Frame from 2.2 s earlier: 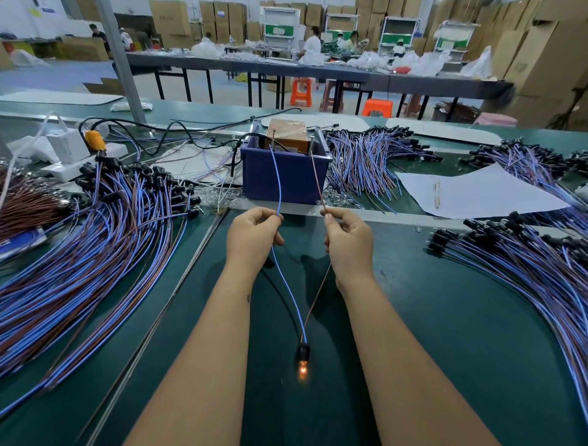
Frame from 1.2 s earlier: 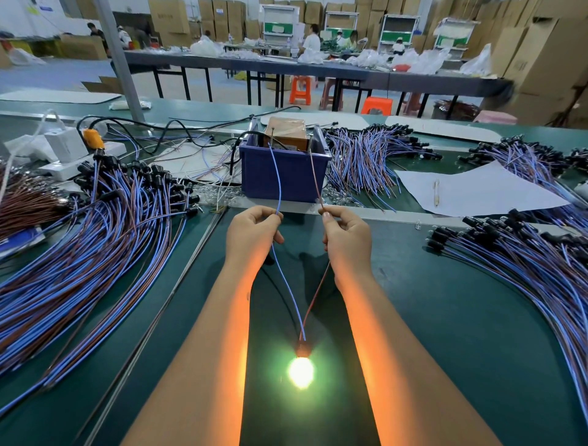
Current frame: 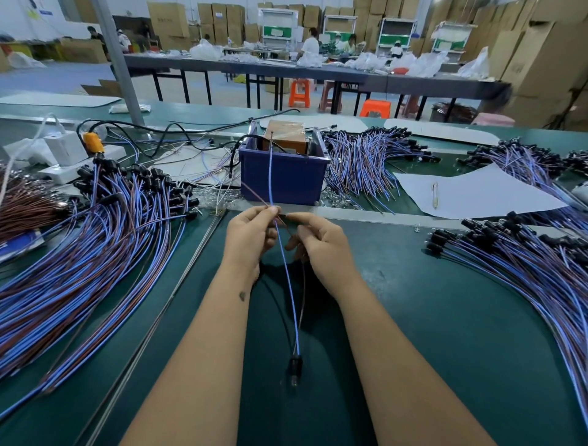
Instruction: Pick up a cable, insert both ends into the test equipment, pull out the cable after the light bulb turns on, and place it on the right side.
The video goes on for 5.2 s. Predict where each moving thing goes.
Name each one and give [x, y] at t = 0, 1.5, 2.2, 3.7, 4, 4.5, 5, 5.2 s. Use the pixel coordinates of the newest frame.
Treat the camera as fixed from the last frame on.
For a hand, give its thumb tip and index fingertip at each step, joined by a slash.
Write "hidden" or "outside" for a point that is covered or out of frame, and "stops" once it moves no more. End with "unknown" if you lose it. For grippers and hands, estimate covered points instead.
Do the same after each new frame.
blue and brown cable with bulb: [286, 267] [482, 230] hidden hidden hidden hidden hidden hidden
blue and brown cable with bulb: hidden hidden hidden [343, 222] [348, 269] [314, 270] [323, 278] [328, 276]
left hand: [275, 209]/[280, 212] [460, 319]/[476, 320] [370, 270]/[398, 272] [341, 236]/[355, 218] [299, 229]/[314, 233] [311, 227]/[315, 228] [296, 226]/[301, 225] [270, 214]/[281, 211]
right hand: [297, 229]/[285, 216] [478, 238]/[468, 260] [395, 234]/[386, 231] [337, 216]/[313, 218] [331, 224]/[317, 232] [312, 223]/[310, 229] [325, 217]/[319, 219] [334, 217]/[328, 218]

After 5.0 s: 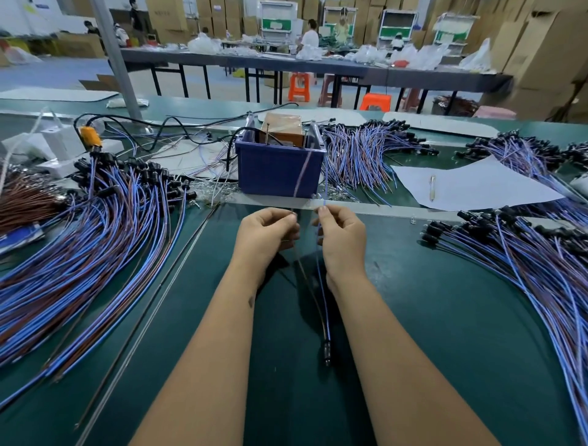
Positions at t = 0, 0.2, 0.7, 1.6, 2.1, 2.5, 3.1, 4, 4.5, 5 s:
blue and brown cable with bulb: [319, 269] [323, 267] [319, 267] [318, 266] [318, 265] [318, 262] [309, 268] [300, 201] [421, 215] [540, 319]
left hand: [292, 218]/[297, 217] [266, 206]/[276, 202] [251, 205]/[260, 200] [254, 206]/[263, 202] [254, 206]/[263, 202] [254, 207]/[264, 203] [285, 206]/[293, 207] [260, 202]/[258, 202] [391, 284]/[395, 284] [520, 339]/[558, 336]
right hand: [321, 208]/[314, 210] [330, 209]/[323, 209] [317, 213]/[310, 213] [318, 213]/[311, 211] [318, 213]/[311, 210] [318, 213]/[311, 210] [294, 221]/[290, 212] [344, 201]/[331, 196] [404, 216]/[395, 228] [553, 251]/[555, 259]

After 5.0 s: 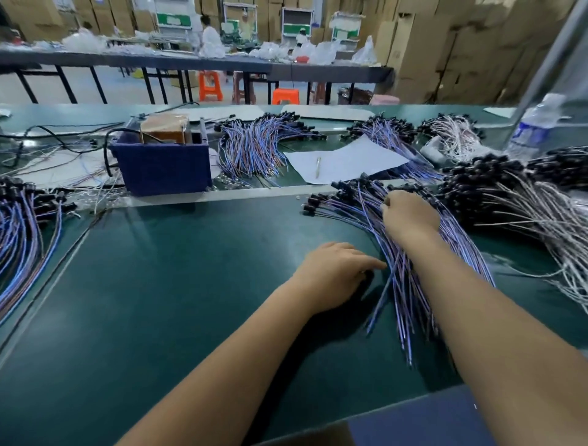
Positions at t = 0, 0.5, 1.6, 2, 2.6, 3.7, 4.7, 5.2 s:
blue and brown cable with bulb: hidden hidden [44, 287] [141, 183] [210, 225] [199, 250] [213, 253] [223, 252]
left hand: [363, 268]/[386, 259] [202, 220]/[204, 203] [82, 238]/[71, 236] [123, 191]/[130, 181] [199, 228]/[210, 214] [192, 221]/[181, 206] [134, 203]/[139, 199] [141, 203]/[147, 195]
right hand: [388, 201]/[393, 207] [233, 217]/[239, 202] [183, 231]/[187, 226] [177, 216]/[161, 220] [213, 192]/[194, 201] [185, 209]/[174, 204] [216, 195]/[207, 201] [222, 186]/[215, 191]

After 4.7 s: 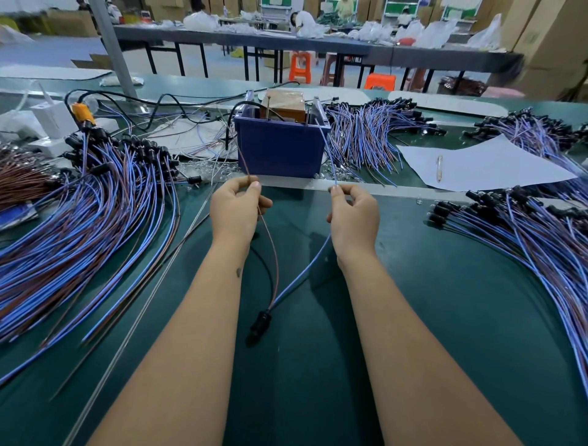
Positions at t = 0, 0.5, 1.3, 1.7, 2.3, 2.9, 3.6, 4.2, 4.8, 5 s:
blue and brown cable with bulb: [322, 250] [330, 250] [327, 246] [326, 246] [324, 245] [326, 244] [325, 244] [304, 249] [289, 177] [298, 173]
left hand: [252, 182]/[258, 179] [258, 183]/[264, 175] [261, 184]/[270, 179] [252, 185]/[262, 177] [243, 185]/[254, 177] [242, 181]/[250, 177] [241, 183]/[250, 178] [280, 184]/[287, 191] [253, 171]/[250, 173] [268, 177]/[265, 175]
right hand: [337, 186]/[328, 192] [342, 177]/[334, 181] [327, 182]/[320, 185] [327, 182]/[319, 184] [324, 183]/[317, 183] [325, 183]/[317, 185] [324, 183]/[316, 185] [288, 197]/[278, 181] [288, 185]/[282, 168] [327, 166]/[310, 160]

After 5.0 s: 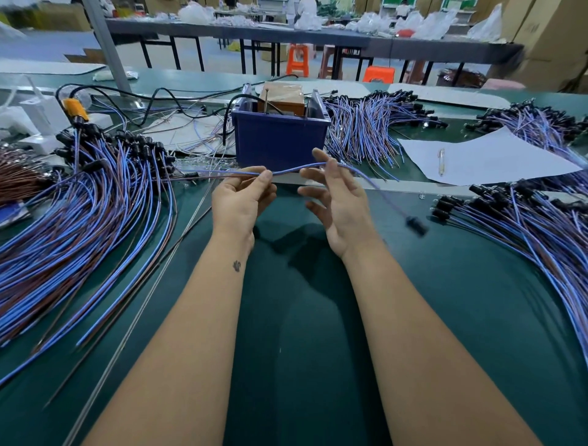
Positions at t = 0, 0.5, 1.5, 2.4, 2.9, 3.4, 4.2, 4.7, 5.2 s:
blue and brown cable with bulb: [299, 168] [365, 229] [556, 309] hidden hidden hidden hidden hidden hidden
blue and brown cable with bulb: hidden hidden hidden hidden hidden [158, 254] [353, 201] [335, 193] [268, 239]
left hand: [267, 172]/[264, 171] [330, 233]/[337, 227] [322, 232]/[335, 235] [266, 201]/[269, 192] [193, 209]/[186, 211] [178, 195]/[184, 201] [338, 190]/[351, 194] [308, 186]/[316, 184] [254, 189]/[234, 157]
right hand: [328, 160]/[311, 155] [390, 174]/[372, 182] [547, 232]/[556, 235] [298, 216]/[294, 208] [298, 217]/[293, 210] [298, 215]/[293, 209] [307, 224]/[302, 201] [321, 194]/[334, 166] [338, 190]/[343, 173]

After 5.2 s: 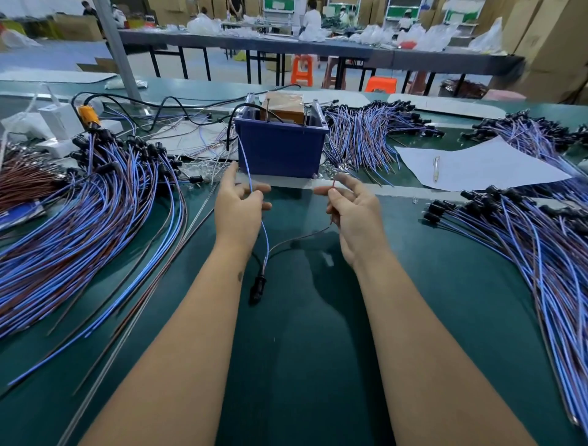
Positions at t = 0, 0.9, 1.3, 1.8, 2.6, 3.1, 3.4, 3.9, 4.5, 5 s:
blue and brown cable with bulb: [266, 239] [270, 237] [271, 237] [273, 234] [273, 233] [272, 234] [272, 234] [273, 235] [272, 233] [293, 237]
left hand: [254, 191]/[236, 161] [263, 190]/[271, 187] [264, 189]/[273, 188] [265, 188]/[273, 188] [267, 189]/[275, 188] [266, 191]/[275, 195] [268, 192]/[276, 196] [268, 190]/[277, 195] [267, 191]/[276, 195] [289, 189]/[297, 193]
right hand: [333, 193]/[338, 177] [328, 189]/[321, 181] [332, 191]/[326, 183] [337, 184]/[330, 176] [334, 184]/[328, 173] [329, 182]/[324, 172] [329, 183]/[324, 171] [328, 182]/[323, 172] [327, 182]/[320, 171] [303, 186]/[302, 188]

